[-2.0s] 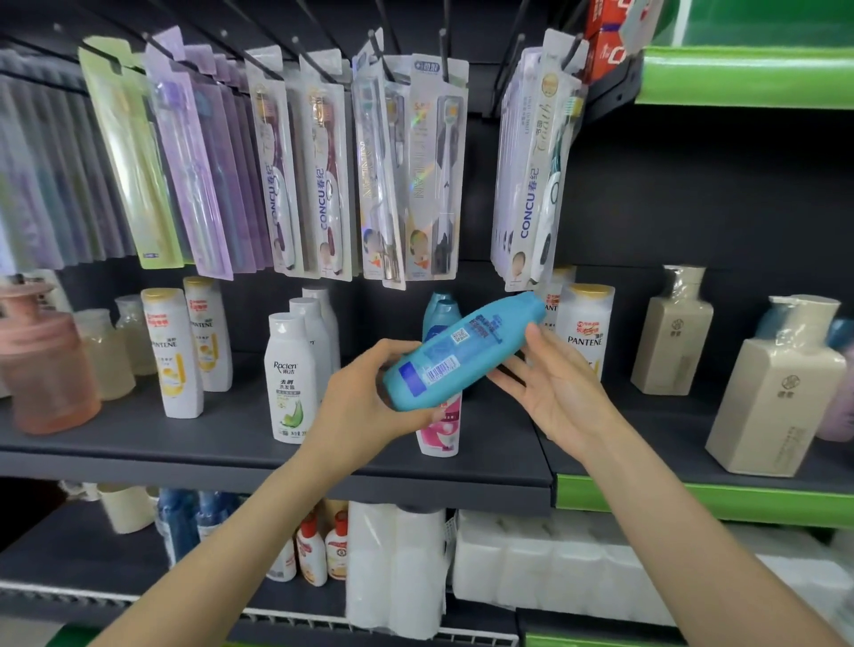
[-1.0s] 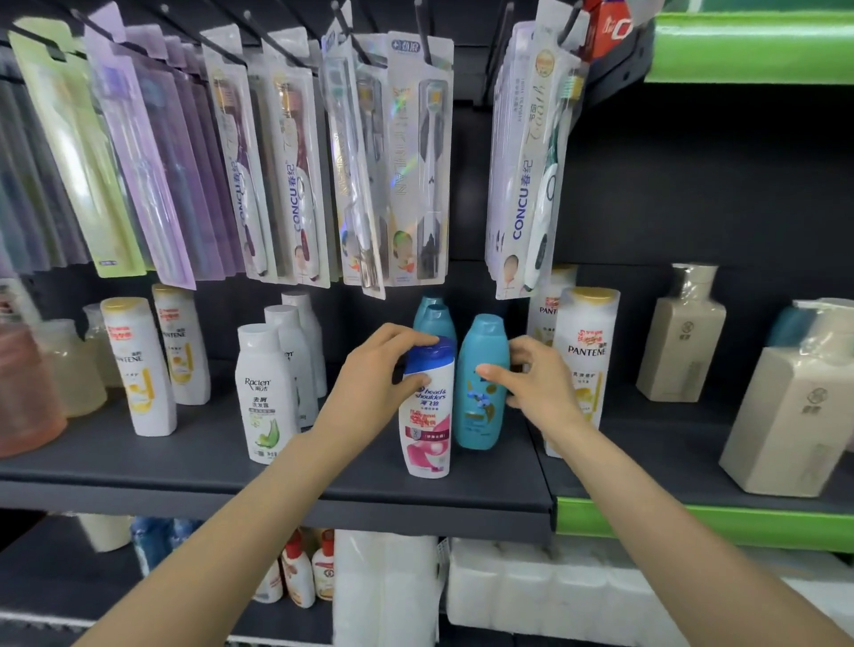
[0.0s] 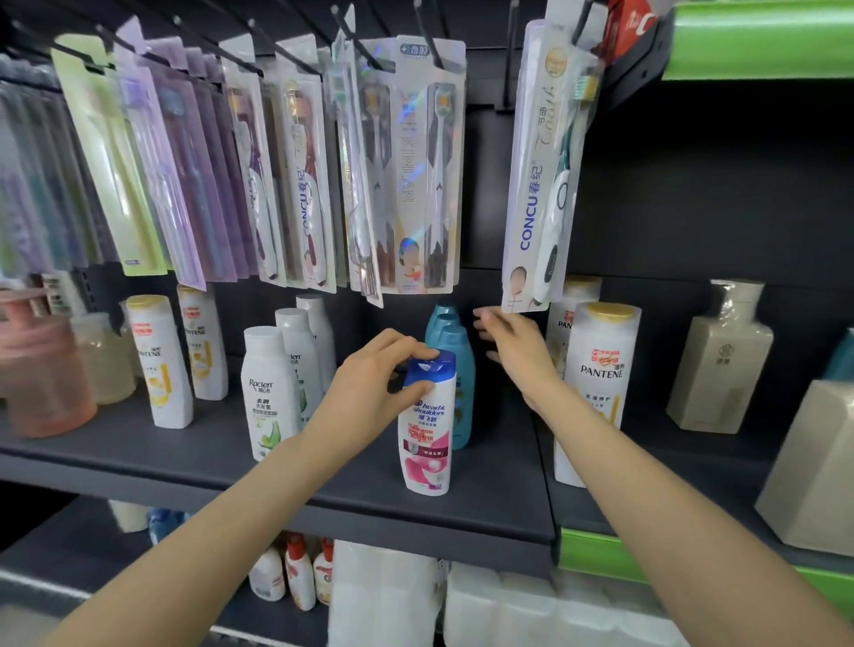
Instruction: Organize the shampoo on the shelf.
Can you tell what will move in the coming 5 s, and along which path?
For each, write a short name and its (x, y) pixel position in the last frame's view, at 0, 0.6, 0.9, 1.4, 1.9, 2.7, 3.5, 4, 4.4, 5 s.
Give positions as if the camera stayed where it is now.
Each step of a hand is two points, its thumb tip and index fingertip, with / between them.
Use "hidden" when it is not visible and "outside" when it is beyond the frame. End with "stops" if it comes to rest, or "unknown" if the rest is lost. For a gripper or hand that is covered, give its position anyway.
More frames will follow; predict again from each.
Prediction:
teal shampoo bottle: (460, 384) (460, 384) (460, 384) (460, 384) (460, 384) (460, 384) (460, 384) (460, 384) (460, 384) (418, 345)
teal shampoo bottle: (444, 330) (455, 326) (492, 383) (500, 428) (486, 428) (457, 416) (449, 408) (377, 403) (331, 388) (393, 370)
left hand: (428, 384)/(434, 352) (433, 379)/(433, 350) (432, 378)/(434, 351) (438, 387)/(442, 344) (457, 474)/(454, 425) (383, 450)/(408, 418) (418, 465)/(419, 389) (386, 426)/(387, 385) (349, 381)/(338, 354) (402, 371)/(392, 349)
right hand: (482, 313)/(472, 309) (461, 321)/(459, 310) (491, 331)/(493, 314) (515, 350)/(511, 332) (561, 350)/(541, 340) (542, 353)/(528, 337) (506, 348)/(497, 342) (408, 326)/(408, 317) (410, 301)/(407, 301) (446, 333)/(448, 324)

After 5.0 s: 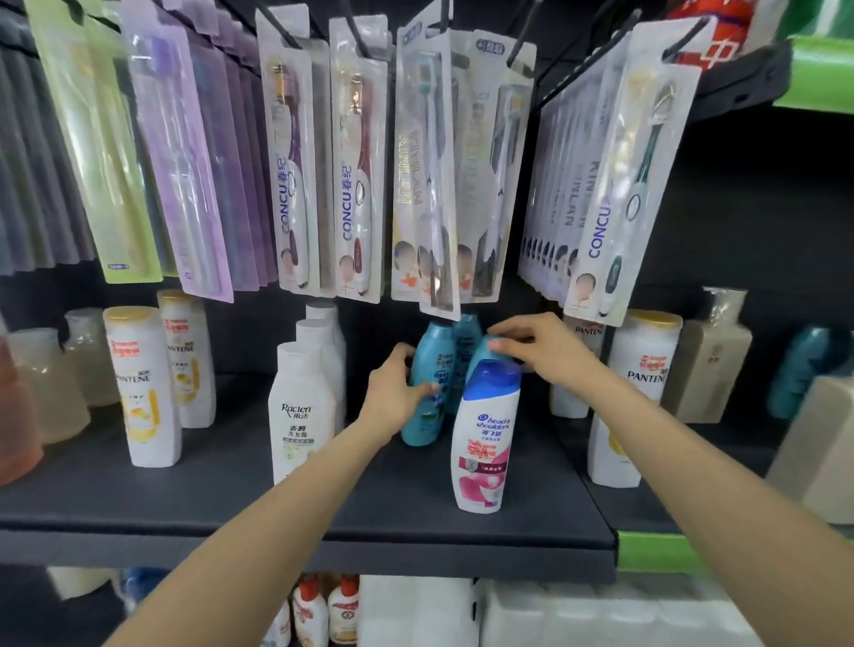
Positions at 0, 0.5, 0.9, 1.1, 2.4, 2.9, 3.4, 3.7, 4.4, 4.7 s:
teal shampoo bottle: (430, 383) (441, 381) (449, 376) (450, 377) (458, 362) (460, 365) (472, 345) stops
teal shampoo bottle: (467, 340) (467, 340) (467, 340) (467, 340) (468, 321) (504, 349) (550, 409) (595, 459) (604, 460) (597, 457)
left hand: (438, 384)/(423, 360) (442, 370)/(434, 339) (451, 366)/(446, 340) (453, 366)/(447, 339) (467, 343)/(468, 314) (474, 339)/(470, 313) (474, 340)/(475, 330) (555, 399)/(549, 377) (590, 523)/(574, 470) (570, 537)/(564, 465)
right hand: (489, 342)/(485, 332) (492, 350)/(486, 333) (484, 350)/(481, 330) (484, 351)/(481, 330) (481, 324)/(468, 313) (501, 334)/(502, 319) (555, 349)/(553, 330) (607, 375)/(599, 356) (705, 413)/(680, 397) (714, 414)/(686, 398)

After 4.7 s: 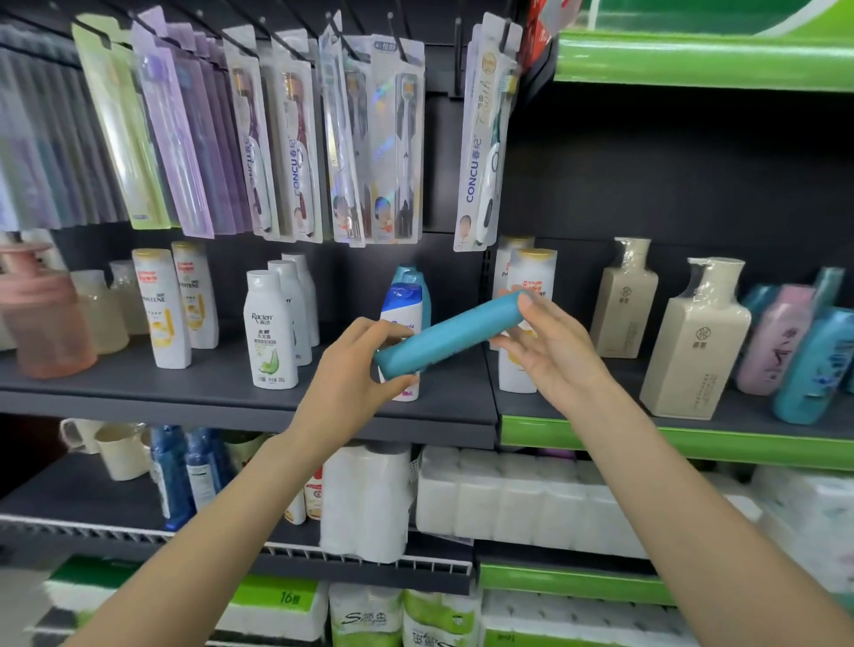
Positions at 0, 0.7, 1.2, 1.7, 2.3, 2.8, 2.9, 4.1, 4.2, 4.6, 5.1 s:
teal shampoo bottle: (450, 336) (455, 347) (464, 328) (477, 330) (453, 313) (438, 289) (433, 282) (418, 281) stops
left hand: (416, 379)/(412, 332) (415, 392)/(417, 336) (430, 358)/(425, 334) (372, 285)/(382, 279) (405, 263)/(403, 260) (405, 266)/(406, 260) (405, 267)/(405, 260) (394, 268)/(394, 264) (383, 273)/(385, 268) (348, 303)/(355, 303) (242, 324)/(233, 311)
right hand: (516, 298)/(505, 291) (518, 320)/(505, 303) (517, 303)/(496, 289) (479, 305)/(482, 279) (446, 293)/(457, 268) (430, 285)/(439, 270) (428, 282)/(434, 269) (439, 285)/(440, 278) (445, 289)/(441, 284) (430, 322)/(421, 320) (288, 333)/(294, 314)

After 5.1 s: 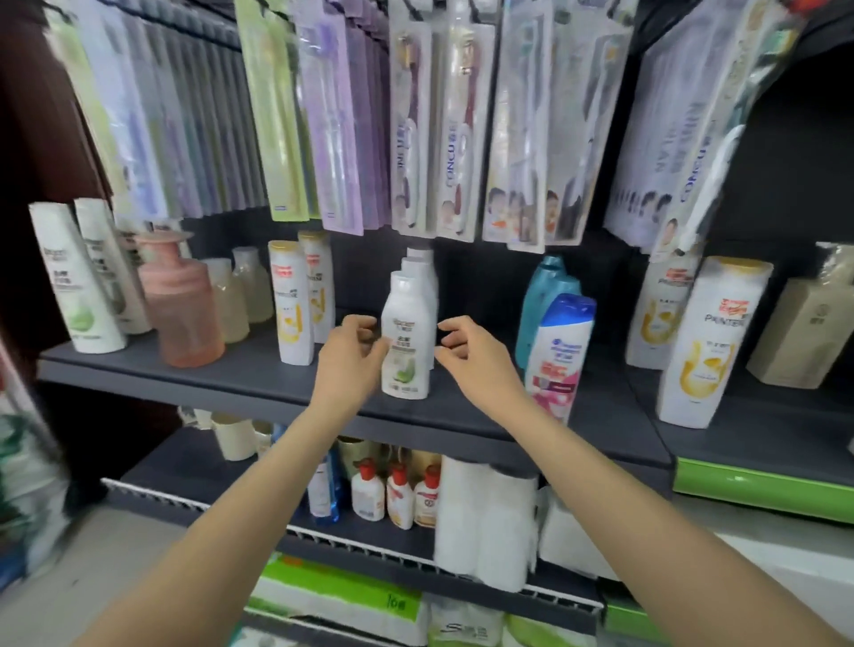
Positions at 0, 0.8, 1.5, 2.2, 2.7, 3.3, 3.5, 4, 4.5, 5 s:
white Rocien shampoo bottle: (406, 336) (412, 321) (414, 329) (390, 318) (394, 319) (384, 324) (382, 320) stops
white Rocien shampoo bottle: (420, 287) (420, 287) (420, 287) (420, 287) (420, 287) (420, 287) (420, 287) (420, 284) (451, 320) (458, 314)
left hand: (386, 332)/(373, 316) (386, 356)/(386, 335) (370, 371)/(374, 319) (357, 365)/(362, 316) (390, 356)/(391, 329) (390, 312)/(398, 263) (390, 311)/(397, 263) (389, 312)/(398, 268) (391, 304)/(398, 250) (445, 318)/(448, 279)
right hand: (437, 345)/(438, 322) (419, 305)/(423, 304) (438, 303)/(435, 290) (425, 298)/(418, 283) (406, 307)/(412, 286) (394, 310)/(405, 291) (432, 272)/(436, 268) (414, 291)/(416, 272) (449, 292)/(457, 277) (480, 281)/(485, 262)

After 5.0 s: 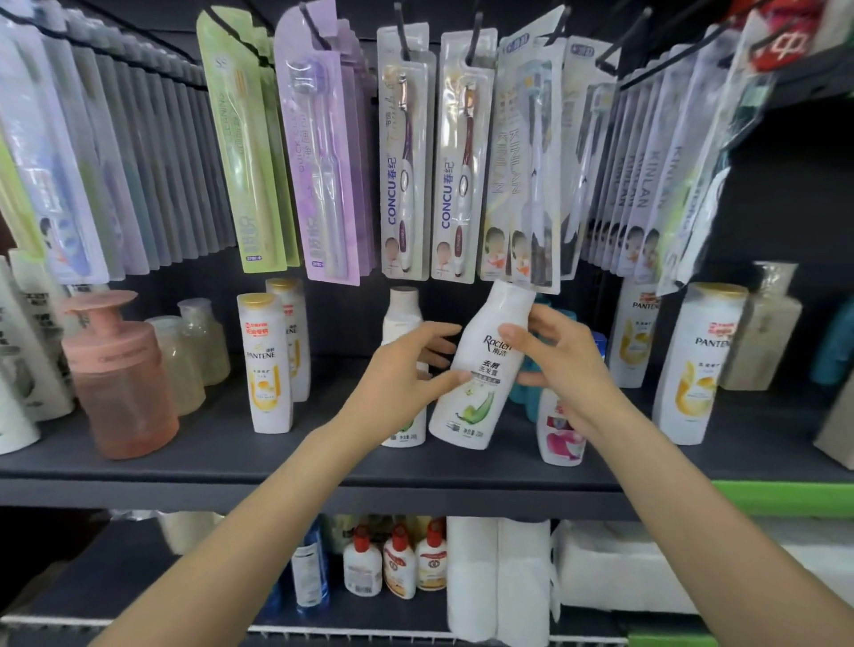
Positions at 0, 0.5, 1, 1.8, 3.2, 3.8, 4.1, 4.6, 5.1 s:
white Rocien shampoo bottle: (482, 365) (483, 363) (498, 375) (471, 356) (426, 350) (404, 308) stops
white Rocien shampoo bottle: (404, 297) (404, 297) (404, 297) (404, 297) (404, 297) (404, 297) (406, 295) (436, 345) (471, 369)
left hand: (470, 371)/(465, 328) (449, 400)/(449, 349) (448, 439)/(457, 370) (433, 420)/(436, 356) (393, 341)/(399, 318) (393, 341)/(399, 320) (393, 342)/(400, 319) (393, 345)/(400, 318) (402, 352)/(398, 293)
right hand: (501, 327)/(501, 306) (492, 330)/(485, 323) (525, 336)/(507, 320) (512, 330)/(484, 317) (419, 343)/(426, 324) (423, 323)/(420, 322) (417, 314)/(421, 302) (428, 322)/(432, 307) (473, 331)/(474, 319)

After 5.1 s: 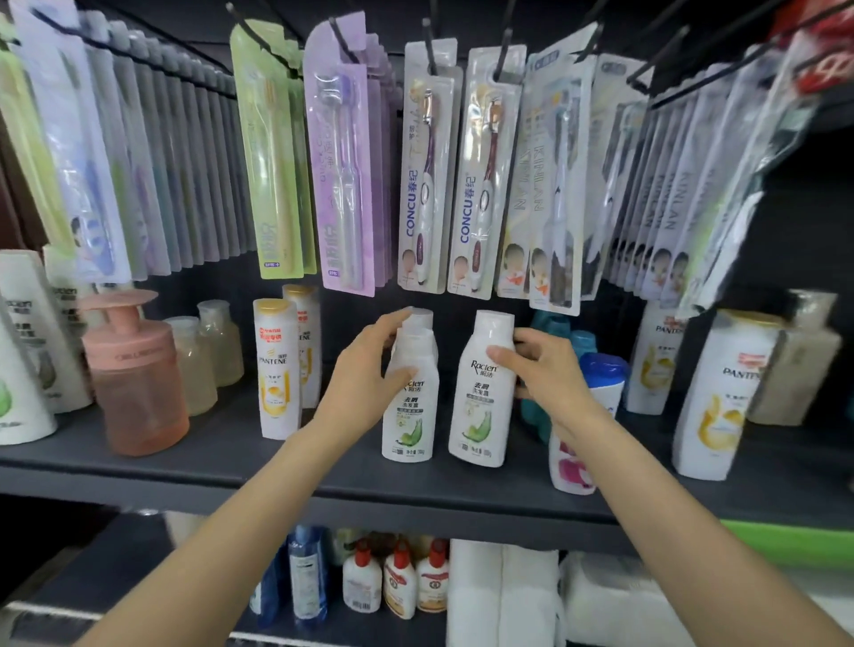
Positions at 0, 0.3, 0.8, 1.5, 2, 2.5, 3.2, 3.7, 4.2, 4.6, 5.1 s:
white Rocien shampoo bottle: (483, 388) (477, 398) (478, 384) (493, 394) (480, 371) (489, 380) (469, 366) (440, 345) (434, 337) (432, 328) (438, 322)
left hand: (413, 367)/(412, 306) (439, 373)/(439, 333) (452, 429)/(438, 383) (441, 467)/(438, 375) (438, 433)/(440, 383) (414, 381)/(416, 360) (431, 379)/(419, 305) (429, 330)/(421, 302) (414, 319)/(422, 308) (416, 317)/(421, 306) (369, 344)/(378, 332)
right hand: (488, 348)/(489, 337) (504, 354)/(495, 349) (503, 353)/(495, 357) (524, 378)/(501, 341) (505, 372)/(493, 342) (490, 372)/(506, 349) (461, 353)/(477, 345) (435, 339)/(446, 324) (433, 326)/(435, 315) (435, 325)/(444, 309) (457, 335)/(443, 326)

